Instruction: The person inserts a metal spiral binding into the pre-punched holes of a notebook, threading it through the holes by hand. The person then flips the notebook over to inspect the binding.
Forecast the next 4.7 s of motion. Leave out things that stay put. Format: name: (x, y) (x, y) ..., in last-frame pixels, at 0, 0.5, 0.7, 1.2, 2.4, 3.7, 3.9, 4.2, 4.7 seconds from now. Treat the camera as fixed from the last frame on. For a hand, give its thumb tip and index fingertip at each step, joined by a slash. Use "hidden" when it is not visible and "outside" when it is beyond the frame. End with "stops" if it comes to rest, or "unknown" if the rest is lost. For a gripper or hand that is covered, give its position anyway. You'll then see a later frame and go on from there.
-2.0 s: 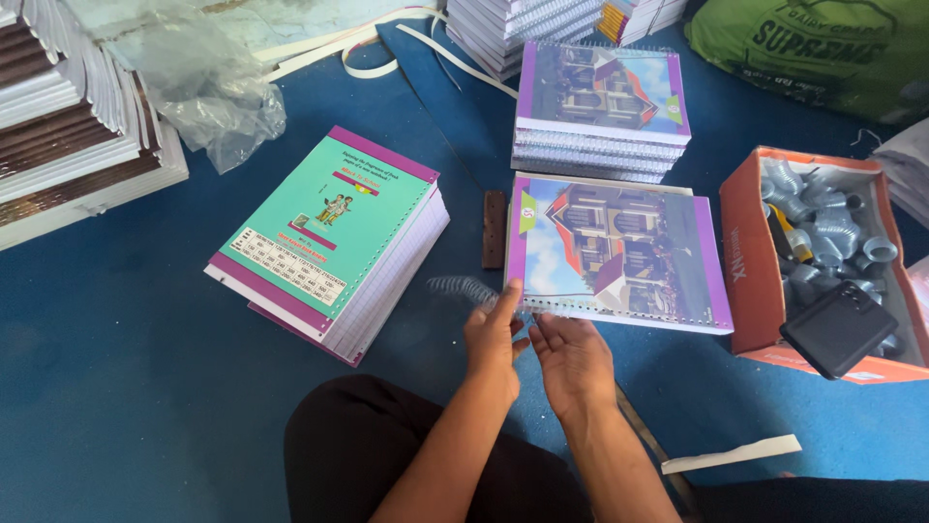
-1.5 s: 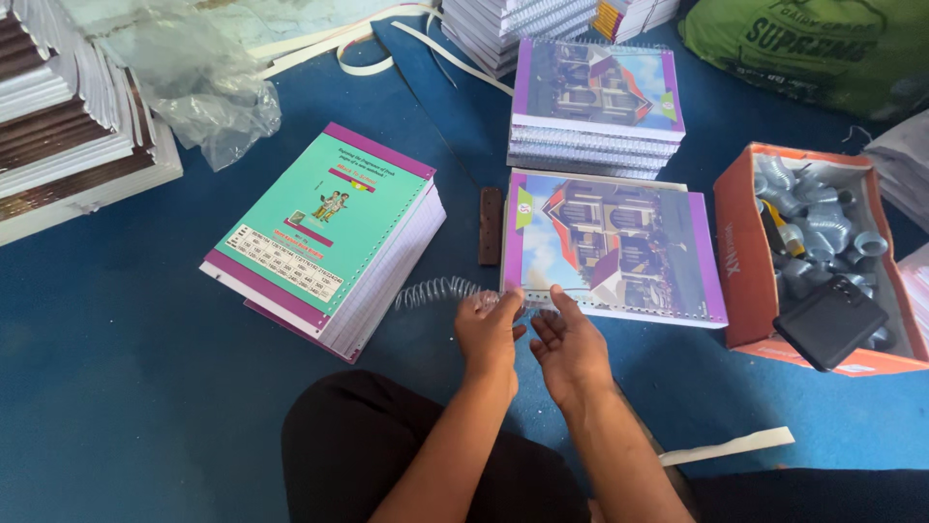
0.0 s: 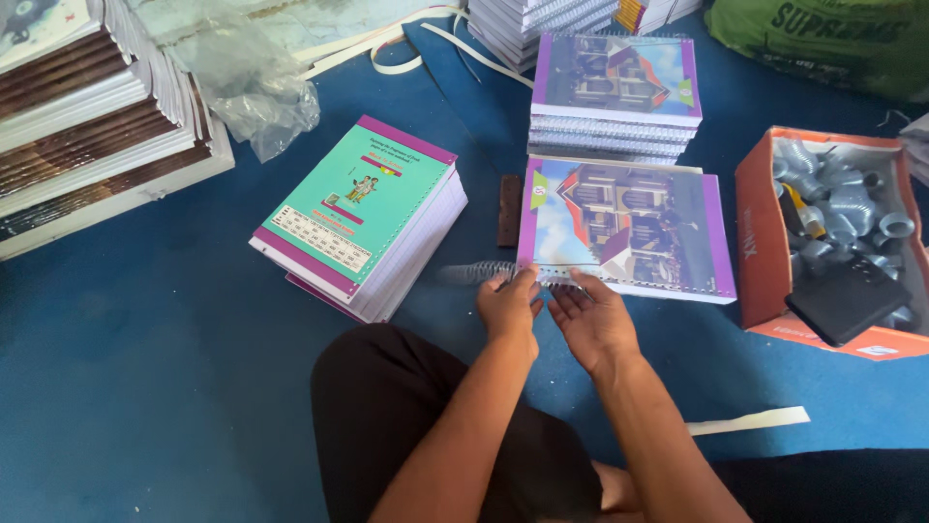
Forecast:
left hand: (533, 269)/(511, 273) (529, 271)/(523, 260) (533, 268)/(527, 267) (521, 253)/(521, 257) (515, 268)/(512, 255) (528, 251)/(517, 267) (512, 247)/(515, 256) (530, 266)/(506, 255) (511, 252)/(514, 262)
right hand: (579, 274)/(573, 271) (579, 264)/(568, 276) (572, 263)/(564, 274) (568, 270)/(568, 279) (599, 268)/(569, 274) (561, 270)/(564, 260) (563, 272)/(567, 267) (571, 258)/(561, 275) (569, 273)/(558, 276)

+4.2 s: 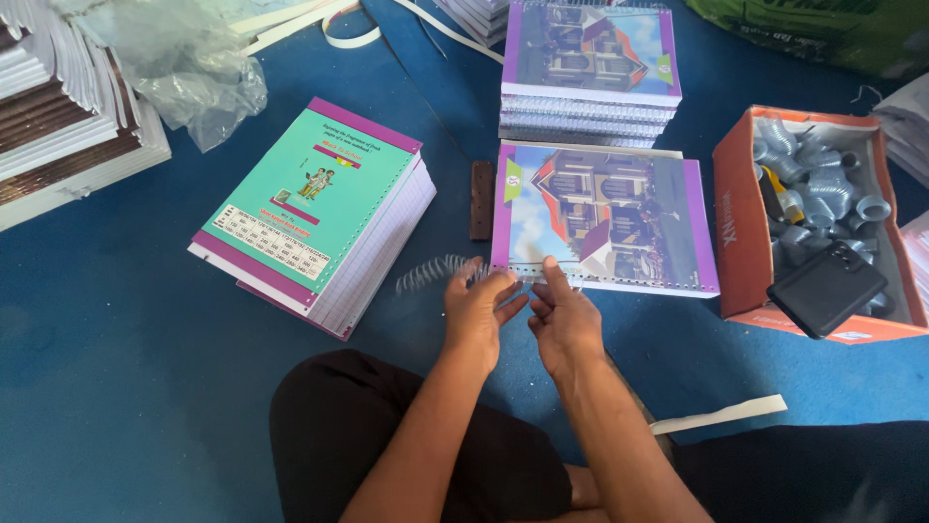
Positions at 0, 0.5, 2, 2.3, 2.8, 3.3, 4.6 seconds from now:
left hand: (508, 274)/(482, 258) (487, 258)/(491, 266) (497, 276)/(471, 257) (506, 261)/(490, 269) (499, 284)/(478, 257) (506, 260)/(500, 270) (491, 257)/(498, 262)
right hand: (552, 262)/(541, 278) (550, 279)/(539, 280) (582, 258)/(551, 293) (554, 280)/(551, 267) (556, 270)/(545, 279) (542, 289)/(546, 274) (590, 279)/(561, 277)

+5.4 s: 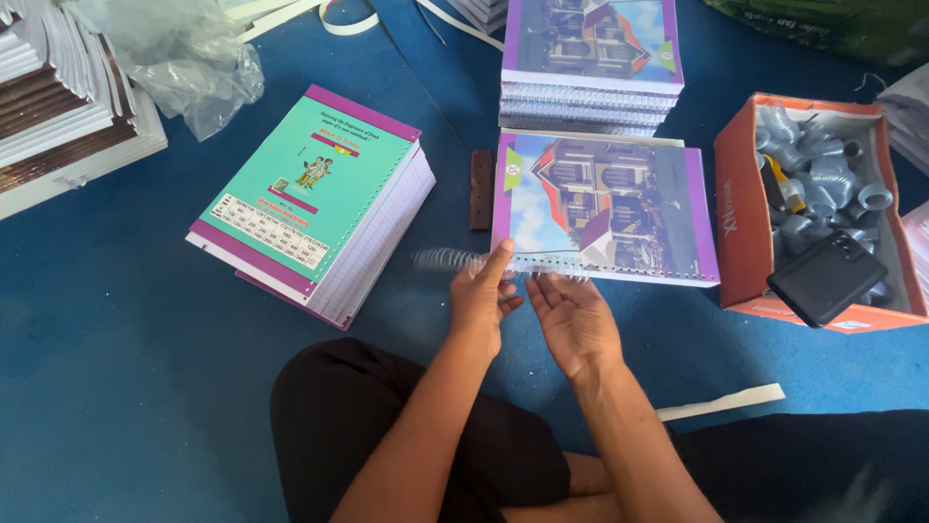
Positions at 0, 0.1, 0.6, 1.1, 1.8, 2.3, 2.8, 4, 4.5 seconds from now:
left hand: (509, 245)/(508, 259) (502, 243)/(505, 255) (514, 264)/(504, 256) (502, 253)/(499, 252) (508, 249)/(504, 263) (492, 262)/(483, 249) (500, 257)/(485, 258) (507, 259)/(492, 262) (502, 262)/(483, 250)
right hand: (556, 276)/(559, 261) (558, 272)/(559, 264) (577, 249)/(553, 265) (556, 263)/(553, 266) (601, 270)/(559, 265) (598, 269)/(569, 264) (602, 258)/(575, 269) (592, 259)/(569, 264) (567, 265)/(566, 268)

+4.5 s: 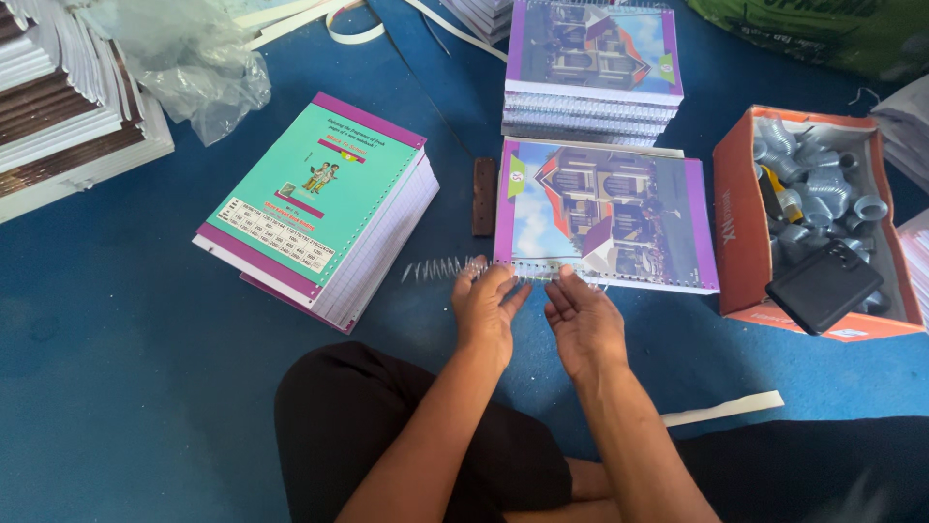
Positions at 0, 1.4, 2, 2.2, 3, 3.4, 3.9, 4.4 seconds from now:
left hand: (506, 266)/(485, 255) (494, 259)/(493, 262) (510, 259)/(484, 267) (505, 249)/(506, 263) (515, 255)/(510, 270) (508, 272)/(491, 255) (494, 253)/(500, 263) (511, 257)/(501, 267)
right hand: (569, 270)/(568, 272) (607, 277)/(579, 281) (607, 263)/(574, 280) (569, 276)/(566, 268) (561, 279)/(560, 270) (577, 259)/(565, 271) (580, 272)/(572, 271) (597, 262)/(577, 272)

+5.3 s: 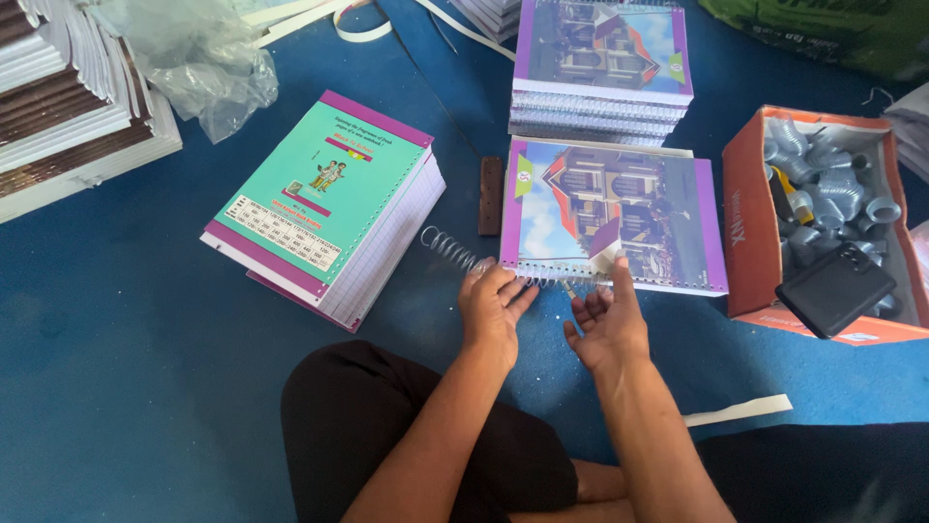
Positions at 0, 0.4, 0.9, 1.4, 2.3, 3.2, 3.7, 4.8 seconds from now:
left hand: (508, 267)/(496, 258) (515, 256)/(508, 270) (524, 269)/(509, 256) (518, 259)/(516, 259) (512, 267)/(516, 261) (512, 271)/(483, 259) (506, 252)/(502, 265) (522, 264)/(503, 266)
right hand: (626, 258)/(596, 287) (607, 272)/(589, 260) (610, 258)/(581, 278) (587, 269)/(577, 274) (603, 265)/(588, 284) (637, 262)/(599, 289) (616, 275)/(600, 269) (587, 273)/(581, 259)

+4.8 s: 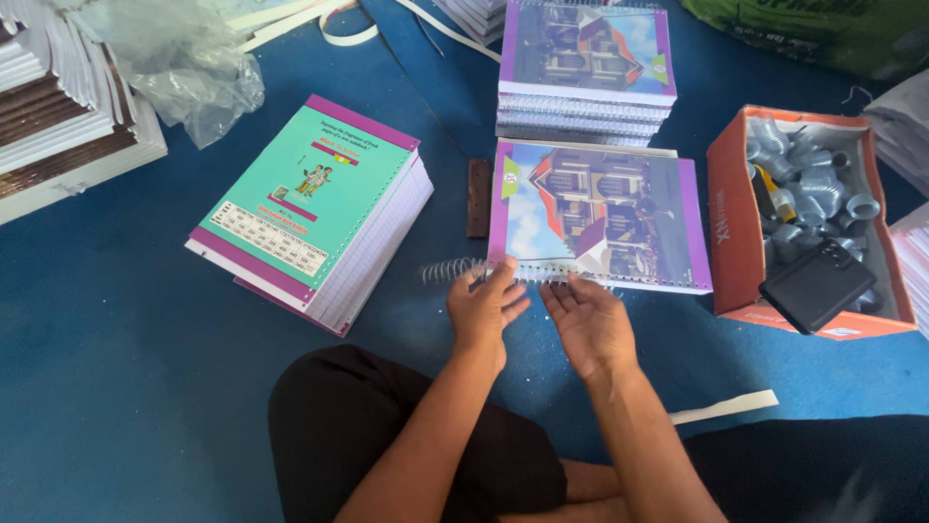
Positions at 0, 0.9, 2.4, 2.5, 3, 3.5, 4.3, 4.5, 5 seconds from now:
left hand: (511, 266)/(493, 267) (504, 259)/(504, 263) (498, 270)/(480, 262) (502, 272)/(478, 259) (492, 251)/(494, 261) (514, 263)/(509, 269) (520, 262)/(517, 279) (513, 258)/(515, 275) (518, 269)/(520, 277)
right hand: (576, 274)/(570, 260) (605, 277)/(582, 275) (632, 262)/(600, 291) (632, 258)/(595, 292) (590, 278)/(587, 273) (602, 268)/(578, 268) (590, 275)/(579, 268) (589, 280)/(581, 279) (600, 266)/(583, 273)

